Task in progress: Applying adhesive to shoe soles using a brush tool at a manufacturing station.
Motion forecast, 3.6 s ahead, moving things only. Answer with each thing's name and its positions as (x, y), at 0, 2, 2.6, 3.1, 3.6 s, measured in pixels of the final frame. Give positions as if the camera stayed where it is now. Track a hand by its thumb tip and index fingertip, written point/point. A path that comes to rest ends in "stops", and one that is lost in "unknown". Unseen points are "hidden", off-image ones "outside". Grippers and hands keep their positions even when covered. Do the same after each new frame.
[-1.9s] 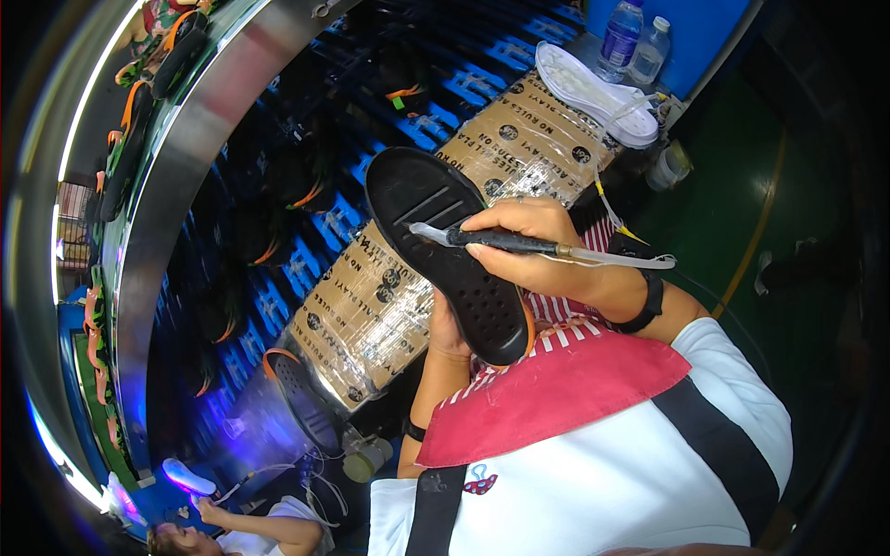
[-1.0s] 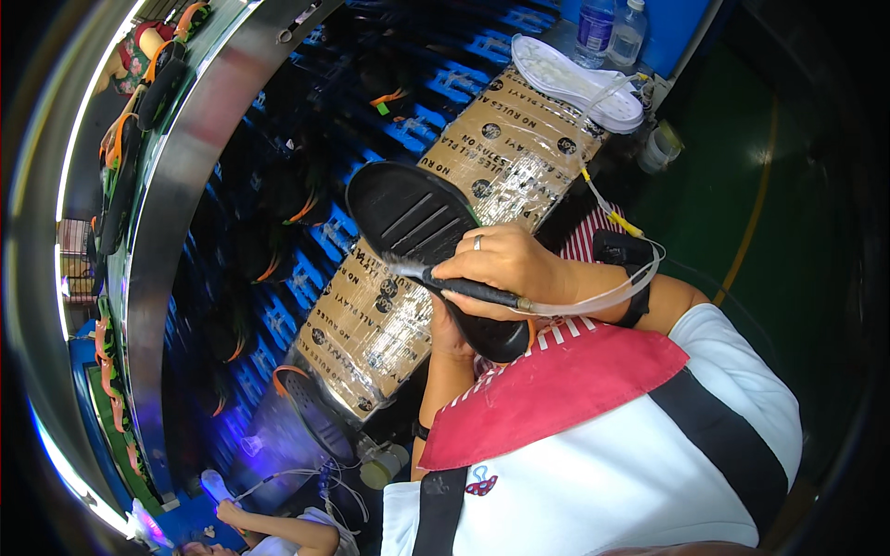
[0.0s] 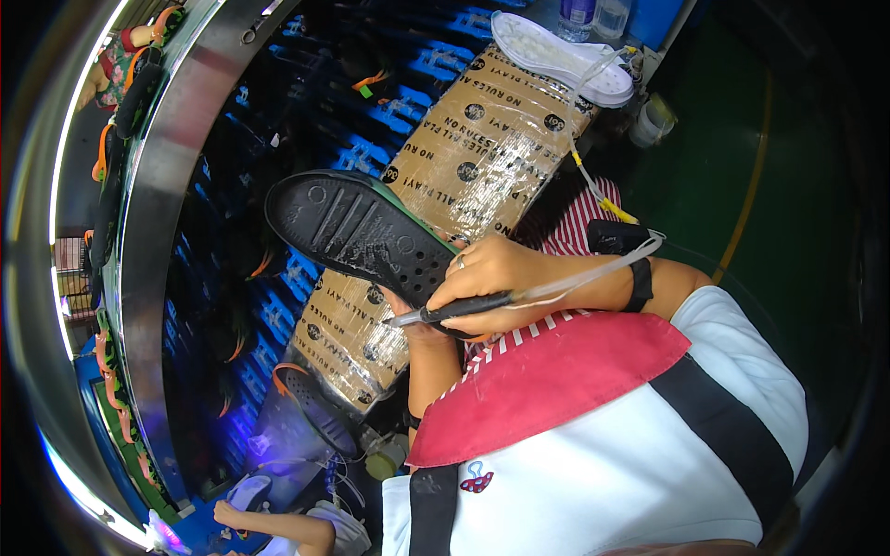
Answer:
glue brush with feed tube: (459, 307) (492, 315) (499, 322) (488, 317) (498, 246)
black sole with orange and green trim: (378, 247) (391, 219) (469, 246) (465, 257) (373, 272)
left hand: (375, 281)/(419, 243) (364, 267)/(390, 239) (434, 245)/(456, 248) (430, 247)/(453, 259) (396, 272)/(368, 247)
right hand: (452, 319)/(438, 302) (491, 341)/(470, 329) (502, 337)/(481, 330) (491, 340)/(467, 328) (489, 270)/(473, 251)

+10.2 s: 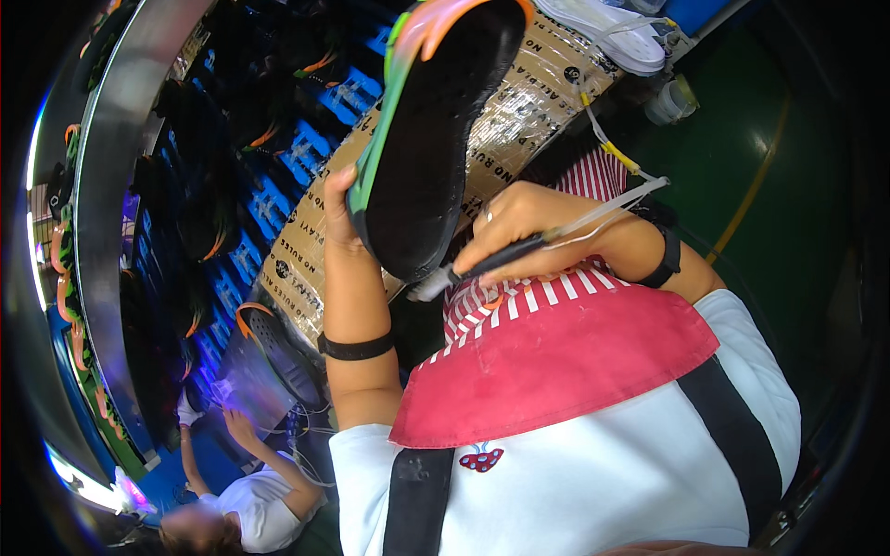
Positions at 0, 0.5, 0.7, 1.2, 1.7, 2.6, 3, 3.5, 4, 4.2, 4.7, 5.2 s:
glue brush with feed tube: (494, 260) (480, 259) (493, 267) (499, 263) (491, 275) (487, 170) (485, 169) (495, 167) (505, 174) (515, 169) (507, 180) (517, 186)
black sole with orange and green trim: (428, 132) (468, 188) (459, 202) (444, 208) (434, 203) (332, 243) (286, 307) stops
black sole with orange and green trim: hidden hidden hidden hidden hidden hidden (59, 249) (59, 249) (67, 249) (68, 238) (68, 239) (62, 229)
left hand: (339, 170)/(393, 131) (414, 149)/(441, 148) (419, 159)/(442, 175) (404, 169)/(423, 179) (384, 170)/(411, 177) (301, 274)/(324, 238) (248, 342)/(236, 328) (59, 278)/(42, 300) (76, 239)/(63, 245) (75, 239)/(50, 248) (78, 234)/(75, 228) (64, 240)/(60, 224)
right hand: (495, 290)/(466, 276) (476, 277)/(454, 266) (496, 286)/(470, 276) (494, 275)/(474, 264) (489, 295)/(469, 279) (474, 185)/(464, 163) (472, 183)/(462, 166) (484, 181)/(475, 164) (496, 189)/(485, 170) (505, 181)/(496, 160) (499, 193)/(490, 174) (513, 198)/(506, 181)

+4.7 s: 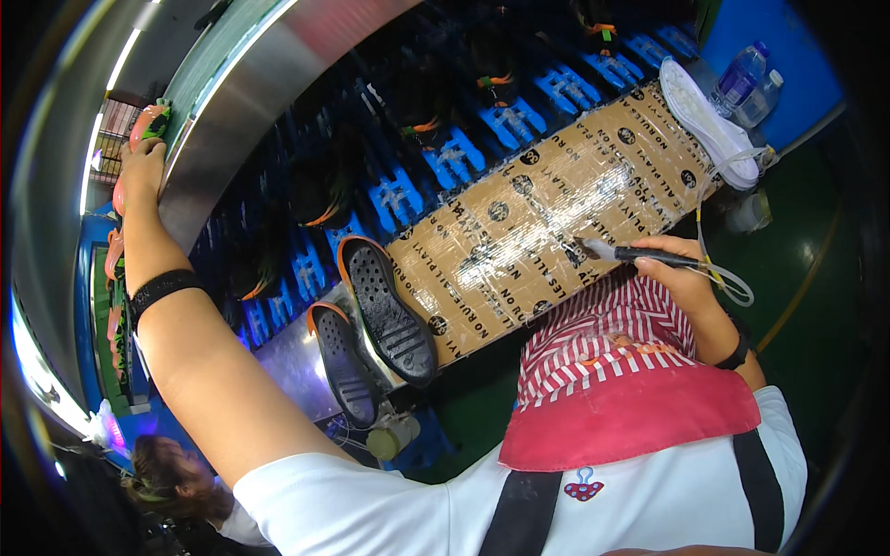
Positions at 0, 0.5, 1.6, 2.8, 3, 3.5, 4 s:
glue brush with feed tube: (647, 254) (647, 261) (672, 255) (689, 241) (676, 239) (639, 286) (646, 259)
black sole with orange and green trim: (142, 146) (140, 131) (167, 176) (538, 231) (566, 234) (551, 226) (547, 224)
left hand: (156, 146)/(153, 140) (137, 144)/(138, 125) (137, 262)/(149, 187) (525, 235)/(573, 221) (549, 240)/(589, 226) (545, 251)/(585, 234) (522, 245)/(575, 228)
right hand: (639, 263)/(632, 246) (642, 270)/(637, 254) (664, 260)/(656, 246) (684, 246)/(674, 232) (664, 247)/(662, 225) (625, 295)/(626, 274) (634, 270)/(637, 247)

